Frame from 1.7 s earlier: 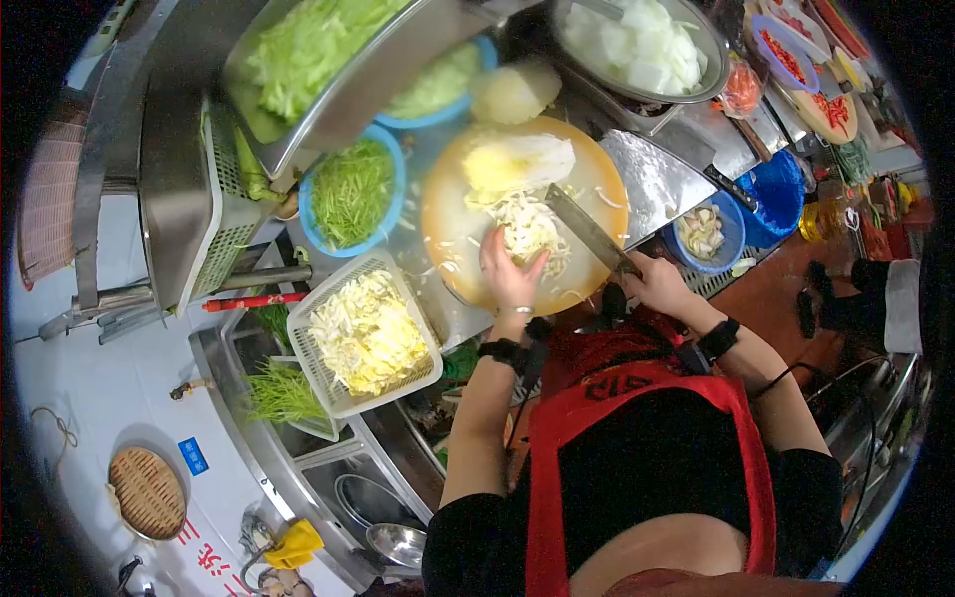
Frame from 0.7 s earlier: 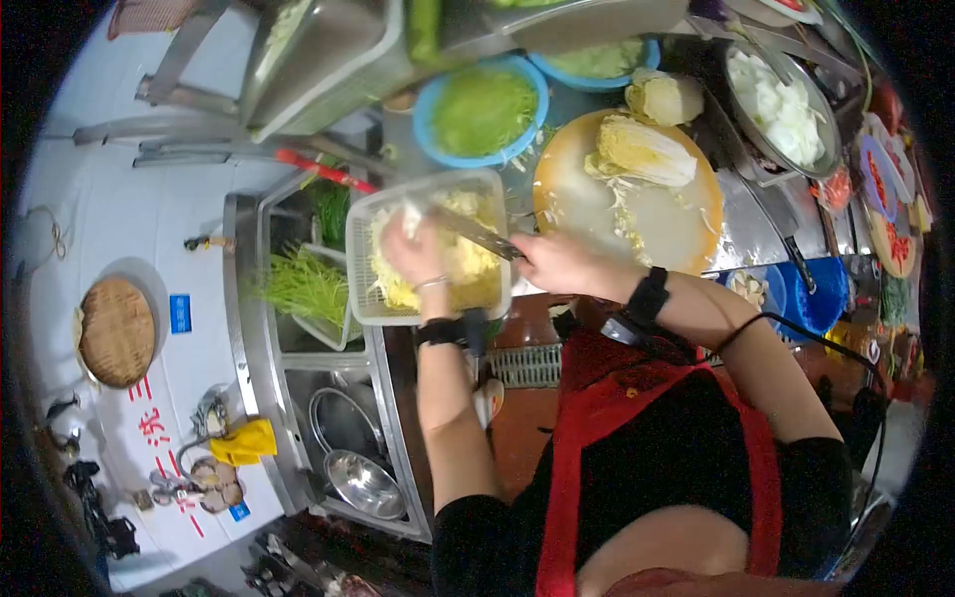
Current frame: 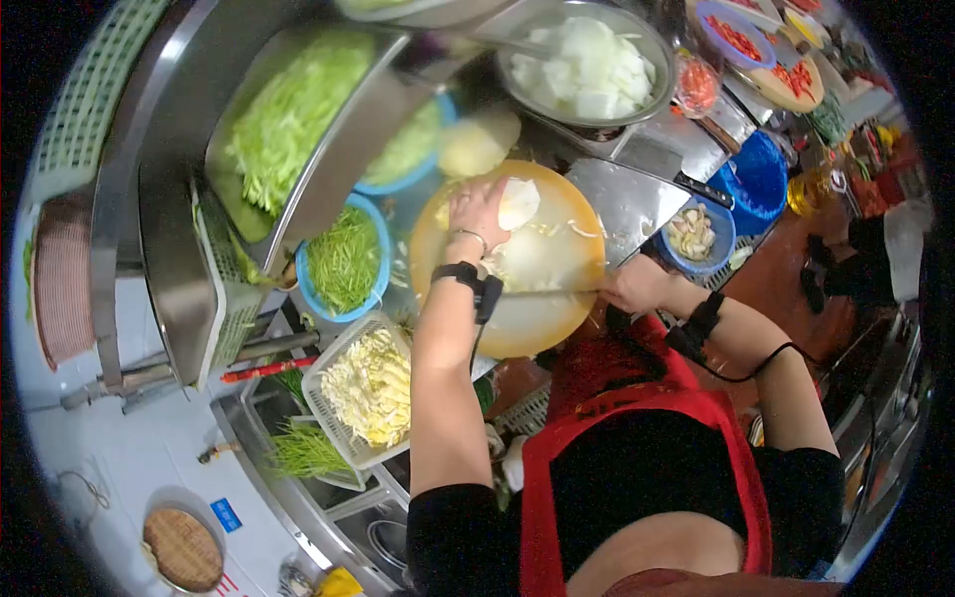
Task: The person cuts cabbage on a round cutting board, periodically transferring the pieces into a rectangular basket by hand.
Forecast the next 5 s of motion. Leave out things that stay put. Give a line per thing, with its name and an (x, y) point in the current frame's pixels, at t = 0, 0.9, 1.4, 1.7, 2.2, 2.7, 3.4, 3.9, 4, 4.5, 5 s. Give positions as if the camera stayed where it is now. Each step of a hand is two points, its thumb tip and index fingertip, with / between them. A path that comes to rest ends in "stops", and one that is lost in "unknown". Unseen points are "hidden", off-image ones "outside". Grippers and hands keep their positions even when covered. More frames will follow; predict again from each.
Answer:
steel cleaver: (549, 294) (538, 247) (493, 257) (515, 240) (646, 189) (673, 202) (487, 252) (485, 259) (482, 264) (485, 259) (479, 254)
napa cabbage half: (501, 203) (492, 284) (485, 291) (481, 305) (467, 300) (467, 300) (494, 299) (488, 302) stops
left hand: (504, 232)/(500, 177) (517, 304)/(485, 280) (507, 314)/(481, 285) (476, 303)/(461, 278) (524, 250)/(505, 219) (629, 275)/(606, 236) (510, 312)/(472, 301) (510, 310)/(470, 304) (510, 311)/(470, 305) (507, 306)/(469, 300) (501, 320)/(467, 304)
right hand: (607, 298)/(600, 290) (594, 274)/(596, 263) (553, 281)/(546, 269) (569, 275)/(566, 264) (676, 247)/(687, 241) (703, 260)/(709, 251) (546, 266)/(540, 256) (546, 277)/(546, 266) (533, 278)/(536, 268) stops

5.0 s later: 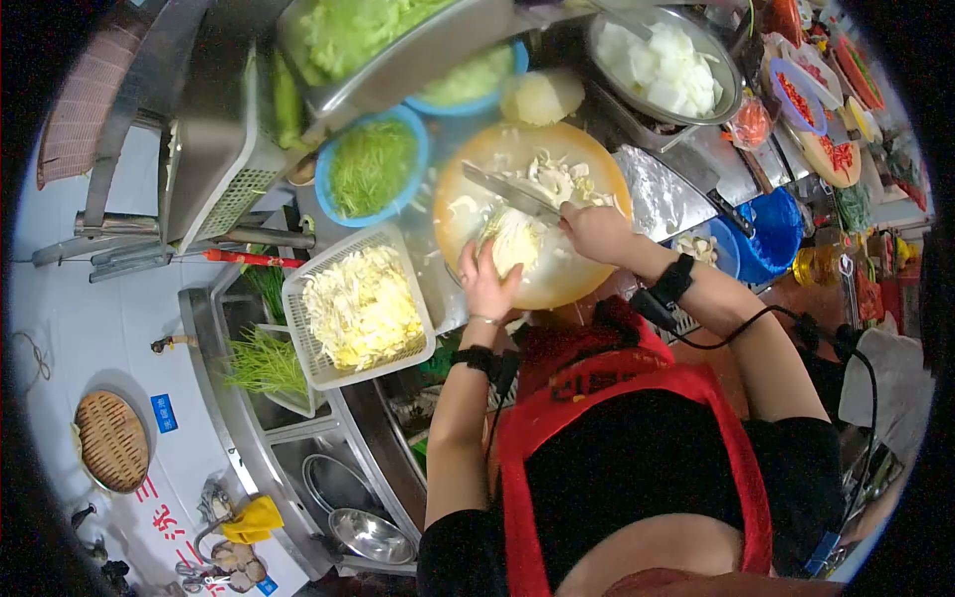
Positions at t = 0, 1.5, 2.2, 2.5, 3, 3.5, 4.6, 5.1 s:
steel cleaver: (516, 194) (509, 200) (505, 213) (504, 217) (494, 231) (485, 245) (475, 253) (405, 259)
napa cabbage half: (513, 242) (514, 240) (509, 243) (509, 243) (503, 257) (504, 274) hidden hidden
handful of shredded yellow cabbage: hidden hidden hidden (528, 218) (528, 218) (528, 218) (419, 243) (368, 295)
left hand: (517, 265)/(489, 239) (512, 264)/(501, 242) (508, 265)/(494, 254) (508, 264)/(499, 256) (511, 272)/(501, 264) (509, 291)/(494, 282) (436, 257)/(388, 235) (329, 316)/(307, 310)
right hand: (560, 228)/(567, 220) (557, 235)/(565, 227) (559, 244)/(560, 234) (554, 247)/(562, 238) (540, 258)/(544, 250) (529, 266)/(532, 257) (504, 278)/(503, 258) (453, 278)/(446, 267)

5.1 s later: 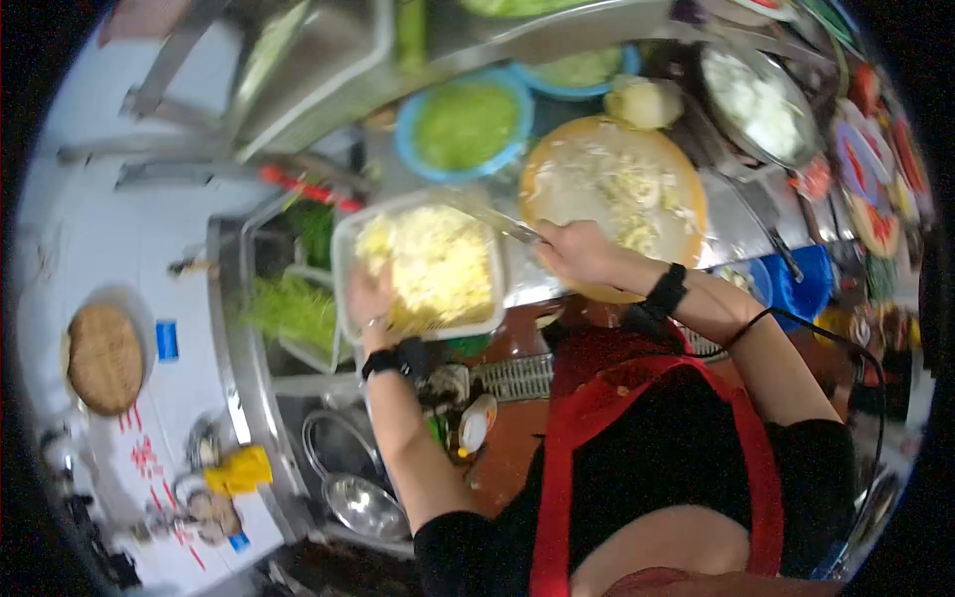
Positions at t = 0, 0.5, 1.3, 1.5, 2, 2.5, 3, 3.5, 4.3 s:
steel cleaver: (500, 221) (691, 201) (604, 217) (486, 260) (652, 154) (677, 205) (641, 241) (542, 208) (701, 229)
napa cabbage head: (643, 103) (643, 103) (643, 103) (643, 103) (643, 103) (643, 103) (643, 103) (643, 103) (664, 108)
handful of shredded white cabbage: (627, 187) (624, 182) (566, 176) (442, 233) hidden hidden hidden hidden hidden
small heap of cabbage shreds: hidden hidden (633, 221) (633, 221) (633, 221) (633, 221) (635, 199) (434, 223) hidden
left hand: (386, 267)/(361, 257) (598, 173)/(575, 138) (577, 176)/(555, 154) (444, 217)/(415, 204) (623, 279)/(598, 230) (583, 204)/(544, 162) (633, 209)/(617, 188) (447, 211)/(432, 200) (657, 121)/(672, 80)
right hand: (547, 251)/(540, 238) (706, 262)/(711, 249) (611, 263)/(615, 248) (506, 280)/(504, 262) (692, 203)/(689, 191) (697, 253)/(699, 242) (650, 277)/(649, 272) (577, 246)/(571, 227) (718, 288)/(723, 285)

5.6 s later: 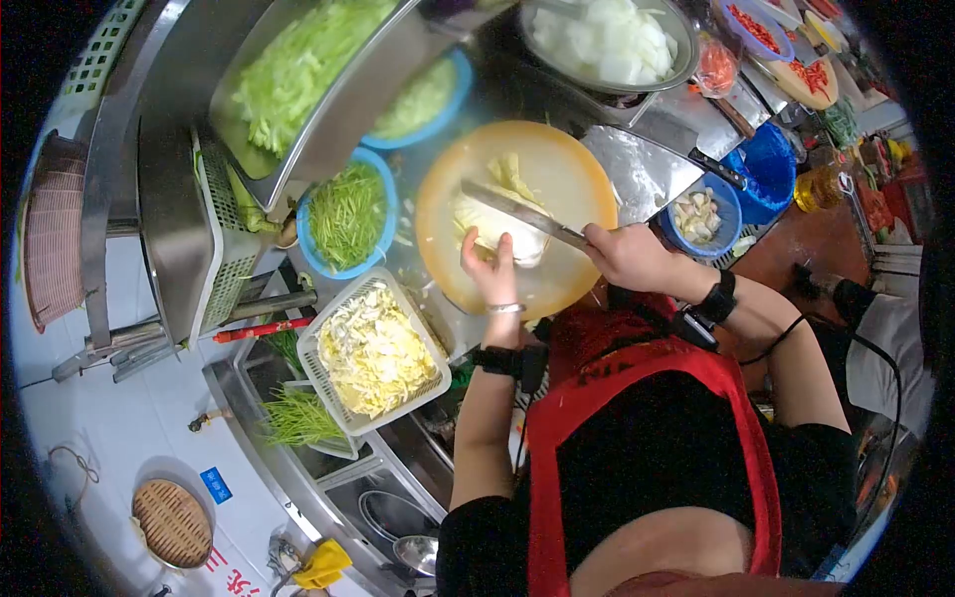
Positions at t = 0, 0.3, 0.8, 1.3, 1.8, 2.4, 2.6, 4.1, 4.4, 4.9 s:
steel cleaver: (527, 215) (519, 217) (513, 224) (516, 228) (583, 204) (577, 218) (536, 207) (630, 201) (575, 215) (511, 215)
napa cabbage head: (503, 221) (499, 220) (505, 224) (512, 235) (516, 256) (515, 236) (515, 234) (502, 246) stops
yellow-hearted napa cabbage half: hidden hidden hidden hidden (523, 165) (495, 148) stops
left hand: (505, 238)/(474, 232) (505, 237)/(475, 231) (506, 242)/(474, 234) (514, 257)/(483, 234) (516, 286)/(516, 245) (533, 259)/(509, 232) (534, 254)/(510, 227) (530, 260)/(513, 238) (490, 264)/(477, 259) (511, 264)/(481, 250)
right hand: (594, 252)/(596, 240) (584, 249)/(586, 237) (566, 250)/(559, 236) (583, 258)/(577, 242) (675, 227)/(661, 209) (641, 253)/(640, 240) (594, 244)/(591, 231) (680, 248)/(688, 238) (625, 246)/(629, 235) (585, 249)/(572, 231)

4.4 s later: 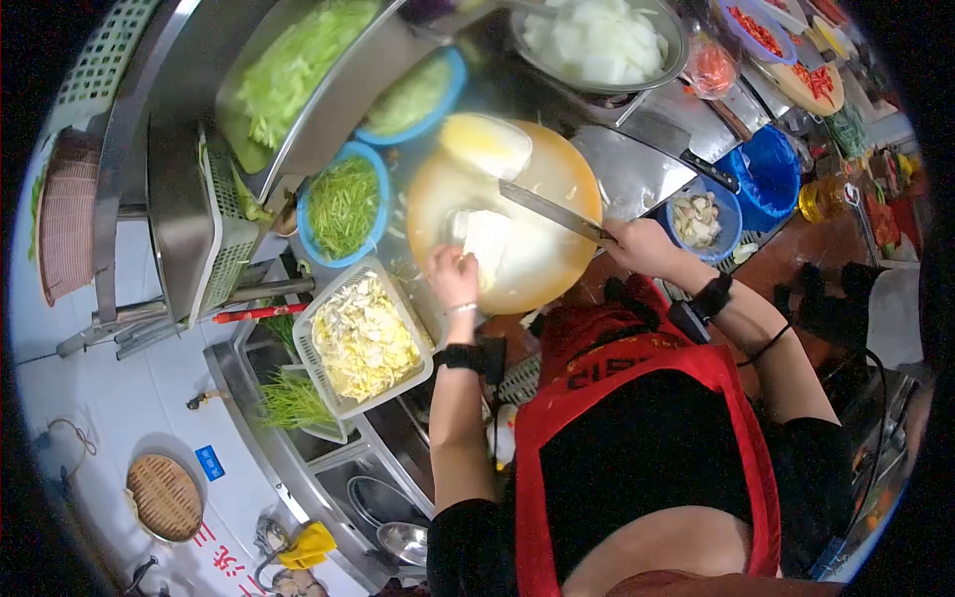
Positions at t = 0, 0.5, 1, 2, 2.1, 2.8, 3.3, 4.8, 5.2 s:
steel cleaver: (557, 212) (493, 210) (496, 223) (498, 215) (495, 214) (493, 218) (508, 215) (507, 232) (520, 236)
napa cabbage head: (480, 246) (483, 246) (483, 247) (495, 245) (493, 248) (491, 250) (494, 246) (496, 246) (506, 248)
left hand: (474, 258)/(462, 252) (494, 258)/(466, 244) (499, 261)/(479, 251) (497, 266)/(481, 256) (499, 269)/(485, 255) (495, 270)/(483, 257) (501, 275)/(490, 255) (497, 255)/(478, 241) (508, 253)/(486, 235)
right hand: (605, 244)/(611, 233) (565, 245)/(554, 228) (533, 248)/(530, 238) (547, 237)/(546, 227) (551, 238)/(548, 227) (539, 253)/(540, 240) (559, 239)/(553, 225) (546, 256)/(547, 243) (572, 243)/(570, 226)

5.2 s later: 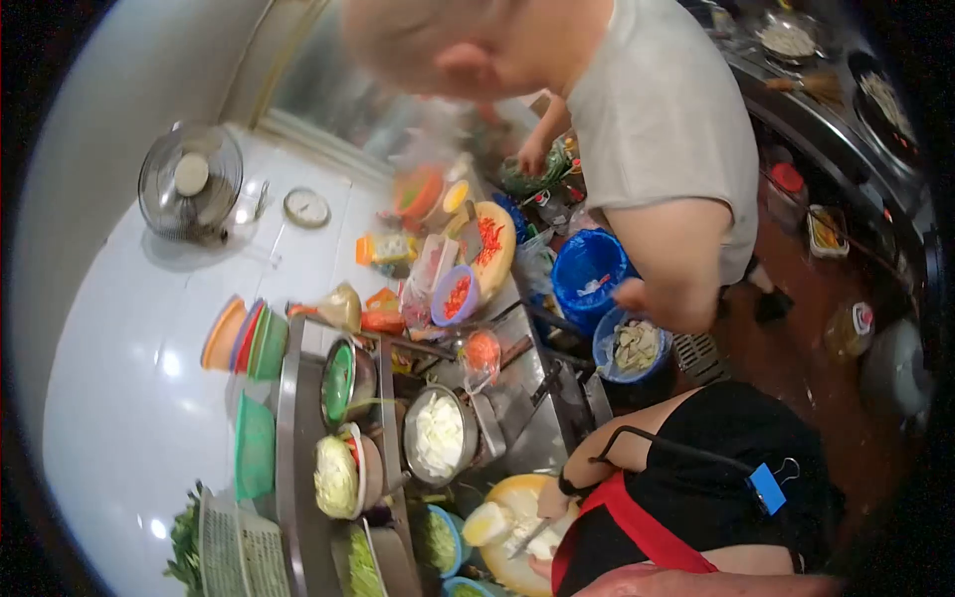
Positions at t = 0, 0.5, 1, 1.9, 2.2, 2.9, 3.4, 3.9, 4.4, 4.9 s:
right hand: (548, 510)/(543, 504) (556, 512)/(551, 512) (554, 518)/(552, 515) (542, 523)/(540, 518) (554, 523)/(547, 522) (557, 530)/(555, 529) (557, 532)/(552, 531) (542, 521)/(540, 512) (524, 354)/(518, 345) (558, 400)/(543, 402)

